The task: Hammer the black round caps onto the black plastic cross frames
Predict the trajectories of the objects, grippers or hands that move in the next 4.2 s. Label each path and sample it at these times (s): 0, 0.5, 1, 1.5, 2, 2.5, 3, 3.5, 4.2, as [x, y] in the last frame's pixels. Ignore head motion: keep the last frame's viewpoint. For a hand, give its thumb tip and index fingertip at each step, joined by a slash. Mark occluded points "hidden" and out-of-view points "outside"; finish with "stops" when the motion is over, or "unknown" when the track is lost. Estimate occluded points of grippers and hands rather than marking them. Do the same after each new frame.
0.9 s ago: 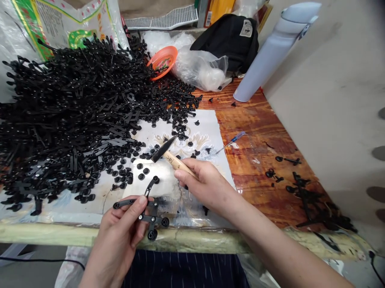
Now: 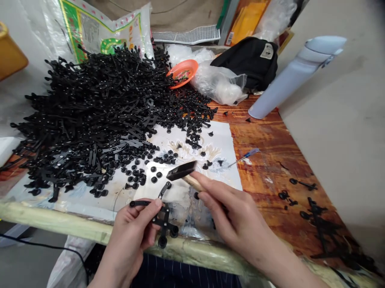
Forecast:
wooden-handled hammer: [195, 184] [185, 188] [175, 166] [169, 179] [198, 178] [204, 176] [206, 175] [207, 177] [185, 183]
black plastic cross frame: [161, 214] [160, 215] [136, 203] [145, 210] [157, 206] [162, 204] [161, 204] [162, 204] [159, 207]
left hand: [164, 197]/[163, 212] [164, 196]/[162, 209] [138, 200]/[134, 199] [154, 201]/[151, 222] [164, 197]/[152, 216] [169, 193]/[156, 214] [167, 193]/[156, 214] [167, 194]/[157, 214] [169, 196]/[157, 214]
right hand: [206, 197]/[191, 174] [200, 199]/[184, 175] [171, 175]/[170, 175] [174, 190]/[172, 188] [198, 183]/[200, 197] [201, 181]/[206, 197] [205, 181]/[209, 196] [203, 182]/[208, 199] [198, 197]/[183, 178]

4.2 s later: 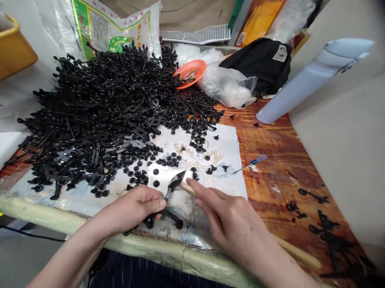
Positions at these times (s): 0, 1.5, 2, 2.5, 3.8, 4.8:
wooden-handled hammer: [189, 190] [232, 164] [263, 192] stops
black plastic cross frame: hidden hidden hidden [172, 135] [121, 216] [145, 238]
right hand: [202, 204]/[187, 183] [242, 165]/[244, 154] [131, 142]/[133, 136] [159, 123]/[169, 122] [173, 171]/[167, 175] [149, 211]/[160, 209]

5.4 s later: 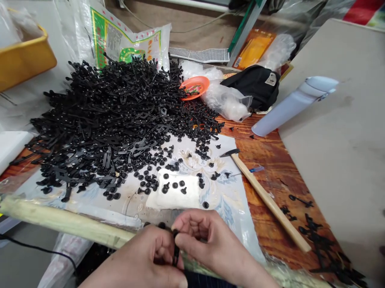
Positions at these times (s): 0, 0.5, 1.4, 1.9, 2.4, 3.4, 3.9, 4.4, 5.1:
wooden-handled hammer: [265, 197] [265, 197] [243, 166] [250, 180] [245, 184] [233, 193] [211, 207] [202, 209] [222, 194]
black plastic cross frame: [174, 246] [155, 224] [162, 220] [168, 221] [168, 223] [170, 222] [170, 222] stops
left hand: [177, 278]/[176, 269] [166, 210]/[160, 216] [173, 203]/[164, 212] [178, 205]/[171, 214] [178, 204]/[172, 214] [178, 205]/[170, 215] [179, 205]/[170, 213] [176, 204]/[168, 214] [174, 203]/[168, 212]
right hand: [172, 240]/[173, 237] [189, 197]/[179, 197] [243, 170]/[245, 168] [252, 188]/[239, 179] [248, 194]/[235, 181] [239, 205]/[224, 187] [220, 220]/[204, 198] [221, 220]/[204, 198] [228, 204]/[212, 184]

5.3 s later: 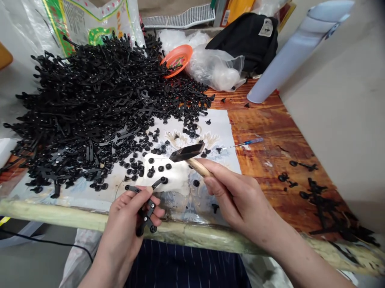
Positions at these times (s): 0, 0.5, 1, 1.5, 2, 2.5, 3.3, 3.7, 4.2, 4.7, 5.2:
wooden-handled hammer: [200, 169] [197, 172] [170, 168] [166, 168] [166, 169] [166, 170] [166, 170] [166, 170] [166, 171] [186, 178] [181, 186]
right hand: [210, 180]/[194, 161] [207, 186]/[192, 168] [175, 186]/[169, 181] [171, 183]/[167, 182] [171, 183]/[168, 183] [172, 183]/[170, 183] [171, 183]/[167, 183] [172, 183]/[167, 182] [172, 184]/[167, 181] [196, 184]/[177, 169] [197, 192]/[177, 179]

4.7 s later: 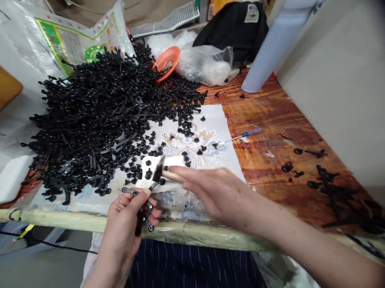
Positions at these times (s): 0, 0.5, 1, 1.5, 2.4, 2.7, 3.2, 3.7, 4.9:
wooden-handled hammer: [176, 178] [172, 185] [182, 170] [162, 173] [161, 173] [167, 160] [181, 176] [171, 184] [161, 169]
black plastic cross frame: [146, 206] [140, 207] [142, 206] [145, 207] [145, 209] [145, 207] [143, 207] [141, 208] [140, 198]
left hand: [155, 189]/[151, 200] [150, 187]/[145, 199] [151, 187]/[146, 198] [151, 189]/[152, 201] [152, 191]/[153, 203] [151, 189]/[150, 201] [149, 187]/[145, 199] [149, 187]/[144, 199] [145, 195]/[141, 215]
right hand: [186, 182]/[167, 170] [188, 190]/[168, 179] [179, 183]/[176, 183] [167, 184]/[166, 186] [167, 183]/[165, 186] [162, 172]/[159, 170] [189, 185]/[168, 165] [187, 188]/[168, 174] [164, 179]/[163, 184]

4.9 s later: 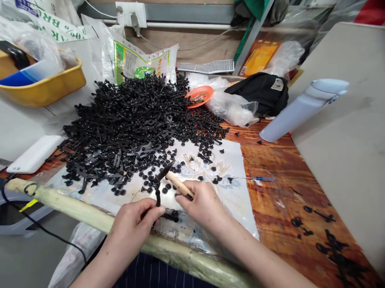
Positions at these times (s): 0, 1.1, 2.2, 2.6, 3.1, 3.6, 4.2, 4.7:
wooden-handled hammer: [181, 186] [208, 185] [210, 187] [195, 202] [200, 199] [188, 206] [191, 198] [207, 200]
black plastic cross frame: [159, 208] [171, 215] [170, 215] [170, 215] [167, 214] [165, 217] [168, 229] [168, 210]
left hand: [164, 207]/[156, 226] [177, 209]/[166, 222] [177, 209]/[164, 223] [176, 208]/[162, 220] [173, 208]/[158, 216] [173, 209]/[157, 215] [170, 227]/[164, 219] [174, 219]/[173, 208]
right hand: [181, 197]/[180, 201] [212, 193]/[212, 206] [213, 194]/[216, 207] [207, 212]/[193, 192] [209, 213]/[195, 190] [202, 213]/[188, 196] [177, 219]/[182, 216] [186, 215]/[189, 208]

